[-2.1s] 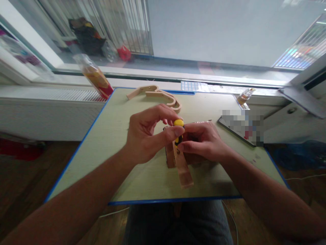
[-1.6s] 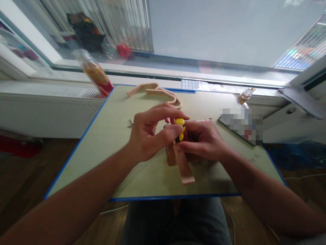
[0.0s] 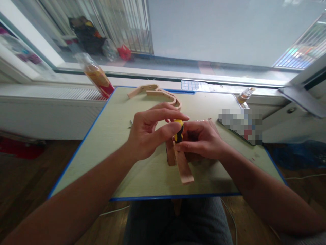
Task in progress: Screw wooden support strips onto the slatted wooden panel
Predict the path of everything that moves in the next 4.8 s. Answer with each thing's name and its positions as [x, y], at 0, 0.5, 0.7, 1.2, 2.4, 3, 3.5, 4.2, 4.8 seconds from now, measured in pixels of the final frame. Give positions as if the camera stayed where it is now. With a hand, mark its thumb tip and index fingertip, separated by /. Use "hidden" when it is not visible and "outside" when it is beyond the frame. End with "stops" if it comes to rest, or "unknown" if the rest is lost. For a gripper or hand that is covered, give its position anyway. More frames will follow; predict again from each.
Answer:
left hand: [183, 128]/[188, 119] [189, 135]/[181, 121] [186, 130]/[182, 120] [178, 127]/[185, 122] [181, 129]/[186, 122] [189, 139]/[182, 120] [182, 129]/[190, 121] [190, 136]/[183, 121] [181, 128]/[190, 123]
right hand: [175, 151]/[182, 144] [174, 152]/[181, 141] [174, 151]/[178, 143] [176, 150]/[174, 142] [177, 151]/[176, 145] [174, 152]/[178, 141] [176, 149]/[177, 145] [173, 152]/[177, 139] [176, 152]/[179, 144]

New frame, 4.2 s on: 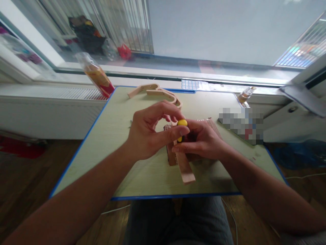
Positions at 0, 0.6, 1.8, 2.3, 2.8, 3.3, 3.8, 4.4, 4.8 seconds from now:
left hand: [190, 135]/[184, 121] [181, 127]/[191, 122] [188, 133]/[190, 123] [181, 127]/[192, 122] [189, 137]/[184, 123] [183, 128]/[190, 122] [191, 137]/[186, 122] [192, 140]/[188, 122] [186, 131]/[193, 124]
right hand: [174, 152]/[178, 139] [177, 152]/[179, 143] [177, 148]/[184, 148] [176, 149]/[180, 145] [174, 153]/[177, 139] [176, 150]/[180, 145] [175, 152]/[181, 140] [176, 154]/[182, 141] [180, 152]/[182, 143]

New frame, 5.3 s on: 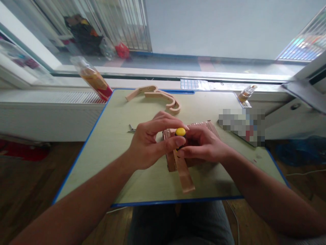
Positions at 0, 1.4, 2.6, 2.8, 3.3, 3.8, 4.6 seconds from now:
yellow and black screwdriver: [180, 136] [184, 141] [186, 140] [187, 140] [189, 139] [189, 141] [197, 132]
curved wooden support strip: [182, 168] [183, 167] [182, 167] [182, 167] [182, 167] [182, 166] [179, 154]
slatted wooden panel: [192, 157] [195, 150] [200, 152] [201, 152] [201, 150] [201, 151] [201, 158]
left hand: [185, 145]/[188, 131] [184, 146]/[195, 134] [193, 144]/[193, 134] [197, 144]/[194, 129] [201, 148]/[193, 132] [201, 151]/[191, 134] [162, 139]/[165, 134]
right hand: [177, 159]/[180, 150] [179, 160]/[180, 149] [179, 162]/[179, 154] [179, 163]/[182, 151] [180, 161]/[182, 151] [181, 164]/[182, 151] [187, 146]/[191, 148]

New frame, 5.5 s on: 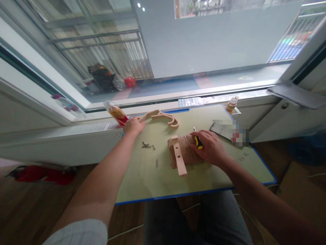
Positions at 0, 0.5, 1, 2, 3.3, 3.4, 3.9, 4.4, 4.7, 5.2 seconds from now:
yellow and black screwdriver: [198, 141] [202, 139] [213, 126] [195, 135] [189, 134] [189, 134] [201, 133] [211, 140] [217, 138] [207, 134]
curved wooden support strip: [149, 114] [147, 108] [182, 128] [191, 155] stops
small metal screw: [157, 163] [157, 163] [157, 163] [157, 163] [157, 163] [157, 163] [157, 163] [161, 159] [163, 156] [187, 146]
left hand: [145, 122]/[140, 119] [142, 117]/[140, 120] [169, 147]/[167, 150] [185, 176]/[186, 167] [181, 175]/[182, 165] [181, 175]/[182, 165] [149, 163]/[151, 160] [156, 161]/[156, 165] [161, 156]/[162, 157] [188, 147]/[188, 147]
right hand: [193, 145]/[191, 136] [193, 140]/[194, 132] [197, 124]/[200, 116] [186, 138]/[186, 132] [183, 138]/[182, 137] [183, 139]/[182, 137] [192, 138]/[191, 132] [200, 139]/[198, 136] [205, 137]/[203, 136] [197, 139]/[196, 139]

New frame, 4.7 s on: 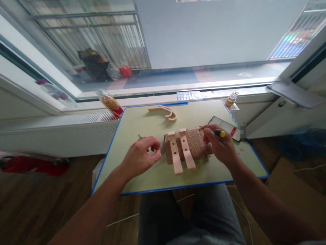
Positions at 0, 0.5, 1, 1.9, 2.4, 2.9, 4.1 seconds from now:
yellow and black screwdriver: [217, 133] [207, 128] [204, 127] [192, 126] [192, 126] [188, 126] [191, 128]
small metal screw: [160, 149] [186, 140] [185, 140] [185, 140] [185, 141] hidden hidden
left hand: [158, 149]/[159, 151] [187, 141]/[186, 141] [184, 141]/[184, 140] [184, 141]/[184, 140] [185, 140]/[184, 142] stops
right hand: [205, 131]/[202, 131] [196, 133]/[195, 134] [195, 133]/[193, 133] [185, 133]/[188, 134] [186, 133]/[188, 134] [184, 134]/[189, 135] [184, 134]/[188, 136]

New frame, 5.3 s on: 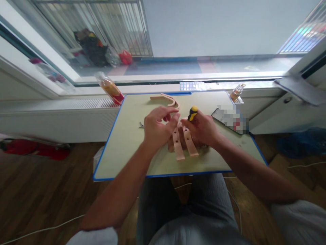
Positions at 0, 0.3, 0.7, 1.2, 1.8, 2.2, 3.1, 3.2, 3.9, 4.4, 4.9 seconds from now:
yellow and black screwdriver: [192, 115] [192, 113] [193, 112] [197, 113] [197, 114] [197, 115] [195, 115] [195, 115] [193, 114] [193, 110] [187, 110]
left hand: [179, 115]/[179, 112] [194, 110]/[191, 108] [194, 118]/[192, 105] [183, 123]/[184, 121] [185, 129]/[184, 131] [185, 127]/[184, 131] [185, 128]/[184, 132] [184, 128]/[184, 131] [180, 111]/[180, 108] [195, 114]/[192, 110] [188, 108]/[192, 107]

